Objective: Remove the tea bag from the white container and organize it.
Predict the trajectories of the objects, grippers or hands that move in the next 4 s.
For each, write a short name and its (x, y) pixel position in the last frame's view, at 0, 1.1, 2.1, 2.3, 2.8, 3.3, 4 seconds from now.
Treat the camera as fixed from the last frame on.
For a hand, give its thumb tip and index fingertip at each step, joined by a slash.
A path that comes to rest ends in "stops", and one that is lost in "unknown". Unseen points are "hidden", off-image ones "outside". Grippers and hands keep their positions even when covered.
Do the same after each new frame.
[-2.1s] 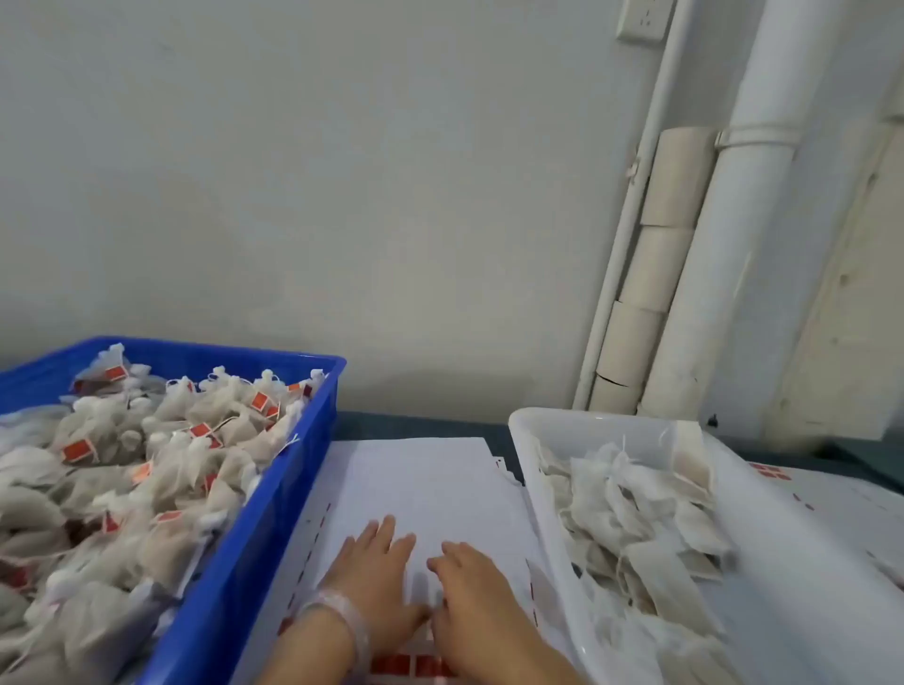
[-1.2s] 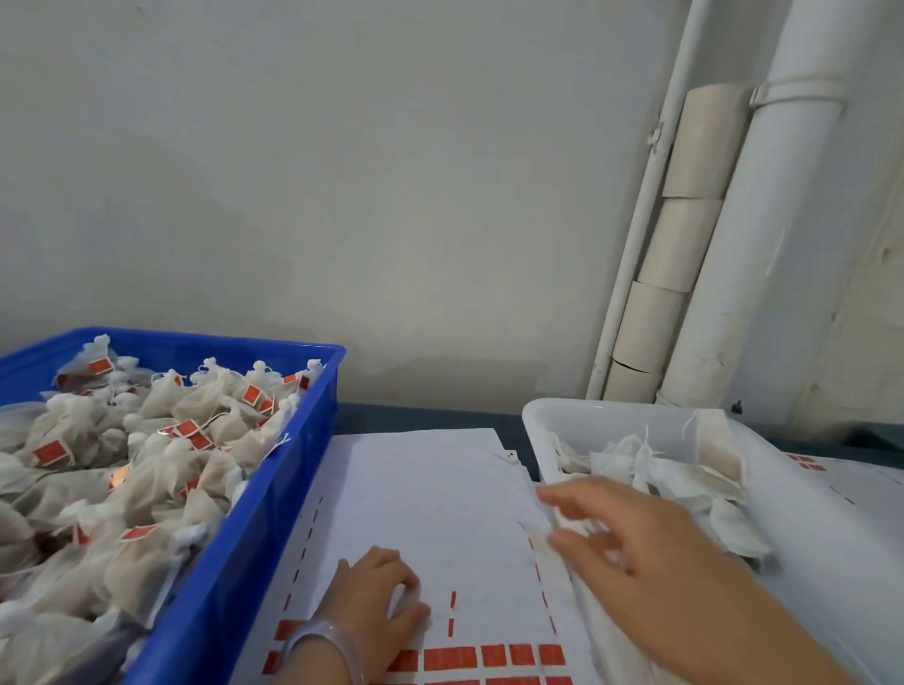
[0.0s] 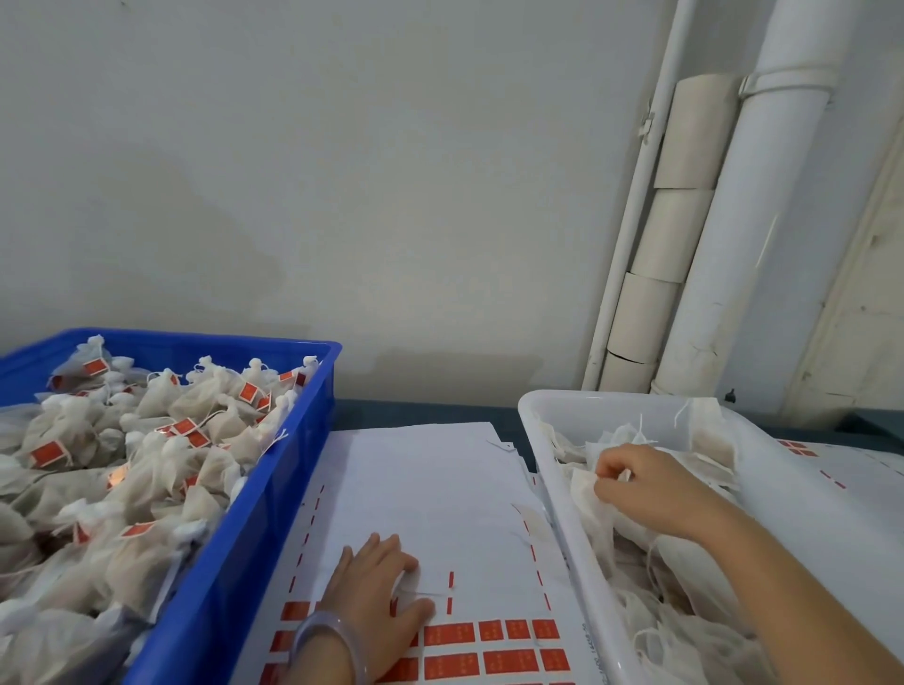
white drawstring tea bag: (595, 514) (460, 545) (413, 599) (420, 594) (408, 624) (405, 601) (424, 637)
left hand: (438, 586)/(427, 543) (413, 534)/(411, 469) (366, 529)/(351, 517) (358, 525)/(322, 548) (416, 575)/(417, 513) (409, 551)/(421, 539) (400, 578)/(417, 576)
right hand: (595, 487)/(605, 501) (448, 447)/(432, 461) (397, 540)/(395, 540) (416, 532)/(418, 533) (425, 537)/(420, 537) (475, 534)/(448, 543) (416, 577)/(402, 593)

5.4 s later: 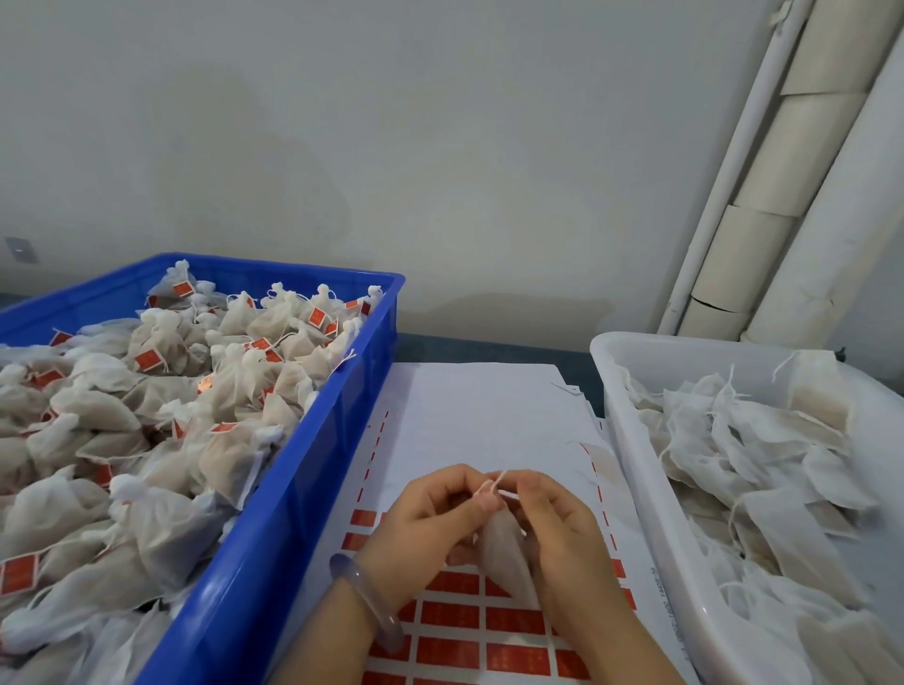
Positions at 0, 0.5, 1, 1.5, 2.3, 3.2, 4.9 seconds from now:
white drawstring tea bag: (506, 551) (493, 548) (486, 531) (488, 541) (491, 557) (482, 563) (487, 589)
left hand: (500, 498)/(510, 510) (495, 491)/(505, 511) (486, 479)/(495, 474) (487, 500)/(493, 505) (486, 491)/(506, 510) (500, 564)/(494, 549) (497, 520)/(500, 549)
right hand: (509, 479)/(479, 484) (493, 494)/(492, 509) (486, 486)/(489, 502) (498, 490)/(497, 498) (500, 493)/(492, 500) (483, 502)/(483, 522) (520, 477)/(518, 496)

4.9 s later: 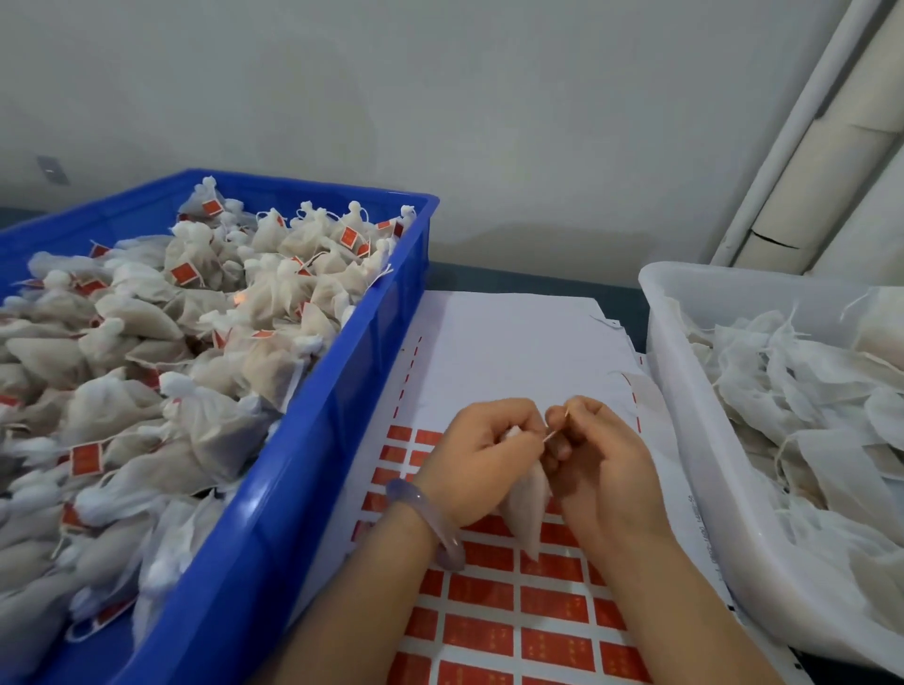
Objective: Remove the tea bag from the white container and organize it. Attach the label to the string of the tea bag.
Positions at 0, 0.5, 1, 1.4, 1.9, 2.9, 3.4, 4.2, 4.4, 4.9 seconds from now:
white drawstring tea bag: (525, 501) (483, 517) (445, 531) hidden hidden hidden hidden hidden hidden hidden
right hand: (562, 399)/(561, 416) (430, 450)/(445, 420) (514, 440)/(512, 421) (491, 436)/(478, 423) (491, 451)/(489, 463) (475, 443)/(483, 429) (476, 443)/(475, 434) (482, 439)/(479, 429) (480, 435)/(479, 436) (478, 439)/(477, 441)

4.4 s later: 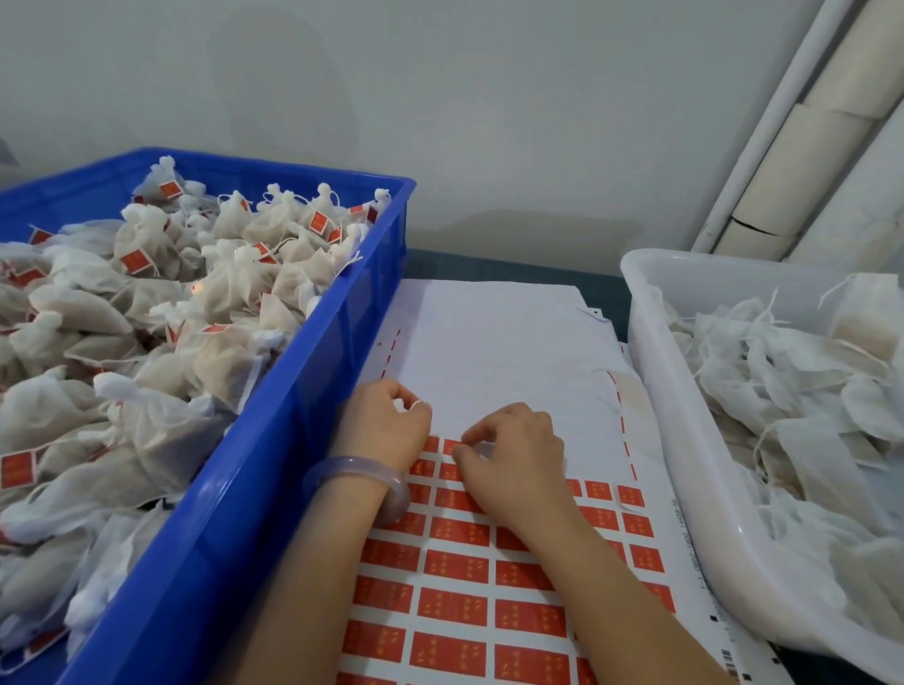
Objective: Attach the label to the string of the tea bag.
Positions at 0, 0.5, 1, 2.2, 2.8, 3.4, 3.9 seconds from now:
white drawstring tea bag: hidden hidden hidden (394, 481) (463, 464) (473, 487) (472, 492)
red sticker label: (453, 446) (453, 446) (452, 446) (461, 418) (555, 349) (511, 407) (511, 405)
left hand: (423, 399)/(425, 400) (421, 398)/(425, 403) (422, 399)/(424, 404) (400, 366)/(416, 370) (470, 369)/(462, 373) (521, 413)/(529, 370) (516, 423)/(533, 373)
right hand: (457, 430)/(457, 431) (455, 434)/(455, 436) (455, 438)/(455, 432) (480, 401)/(469, 418) (566, 360)/(559, 359) (509, 401)/(506, 395) (507, 403)/(506, 397)

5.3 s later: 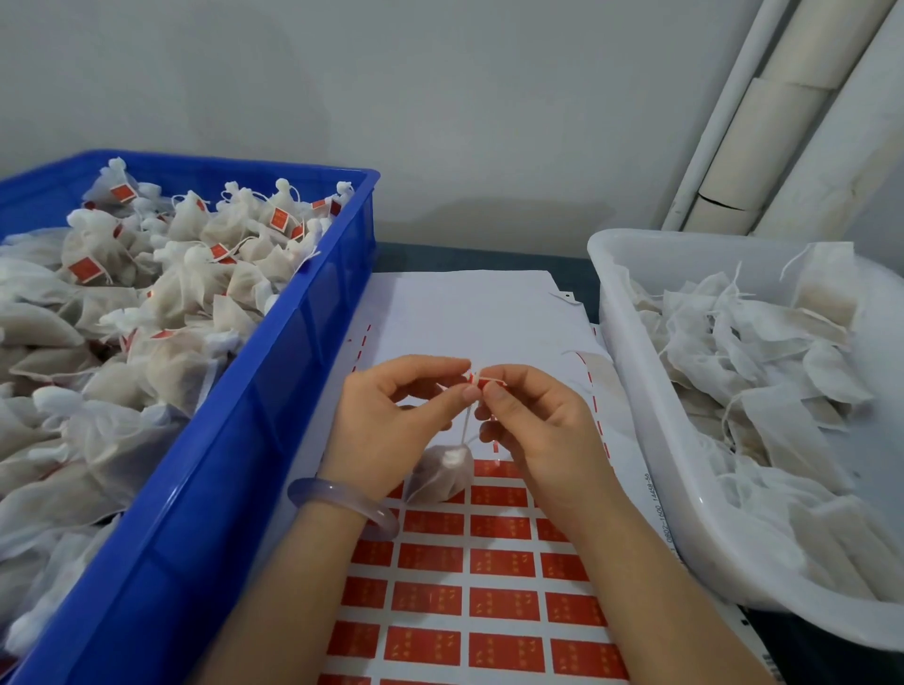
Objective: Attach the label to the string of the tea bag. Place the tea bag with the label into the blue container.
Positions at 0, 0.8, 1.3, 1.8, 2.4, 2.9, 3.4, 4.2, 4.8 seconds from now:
white drawstring tea bag: (441, 473) (441, 473) (441, 476) (441, 477) (440, 378) (221, 316) (202, 347) stops
red sticker label: (477, 381) (478, 379) (479, 384) (471, 394) (446, 339) (231, 278) (253, 348) stops
white drawstring tea bag: (788, 435) (788, 435) (788, 435) (788, 435) (788, 435) (788, 435) (788, 435) (796, 422) (467, 408)
left hand: (474, 388)/(475, 360) (470, 385)/(481, 360) (472, 389)/(481, 367) (468, 391)/(473, 384) (368, 336)/(389, 321) unknown
right hand: (481, 383)/(468, 379) (489, 372)/(487, 370) (491, 371)/(496, 358) (477, 382)/(474, 390) (450, 344)/(449, 344) (231, 284)/(272, 336) (406, 308)/(404, 258) (775, 405)/(773, 392) (450, 353)/(444, 351)

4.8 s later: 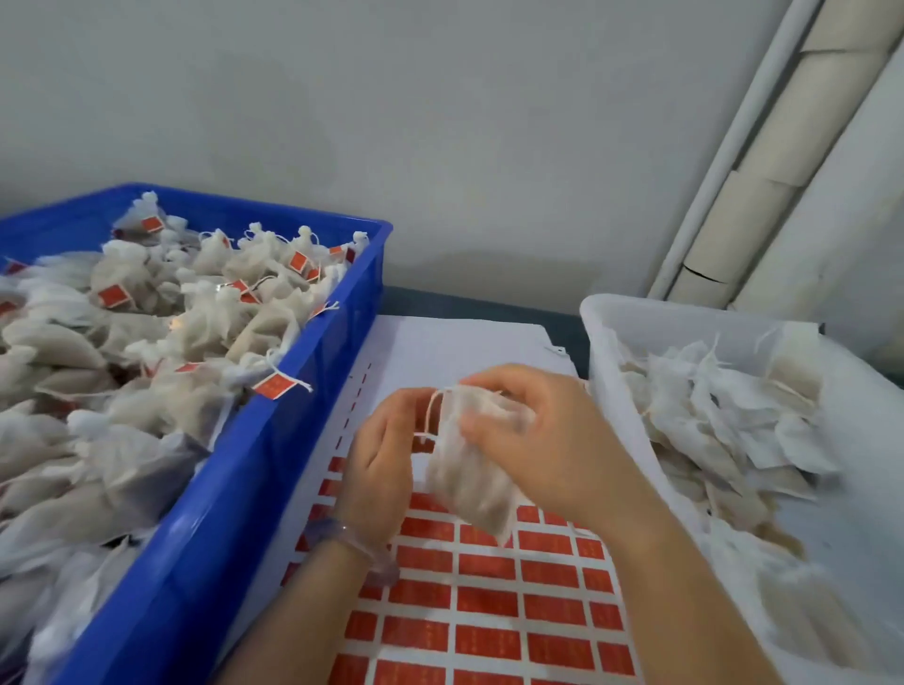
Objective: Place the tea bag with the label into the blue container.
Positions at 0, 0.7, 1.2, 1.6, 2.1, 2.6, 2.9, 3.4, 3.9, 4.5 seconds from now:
white drawstring tea bag: (475, 459) (482, 481) (476, 491) (481, 488) (478, 489) (465, 469) (453, 482) (475, 471) (483, 467) (483, 471)
left hand: (415, 388)/(449, 399) (460, 423)/(469, 419) (444, 418)/(452, 427) (441, 405)/(455, 410) (483, 440)/(501, 425) (492, 452)/(488, 433) (474, 442)/(480, 431) (478, 456)/(487, 445) (480, 458)/(482, 460) (475, 459)/(486, 446)
right hand: (457, 404)/(452, 402) (458, 434)/(464, 415) (462, 436)/(458, 433) (472, 435)/(468, 427) (484, 428)/(475, 438) (497, 418)/(484, 427) (516, 411)/(514, 422) (481, 425)/(472, 426) (484, 426)/(482, 442) (491, 429)/(487, 444)

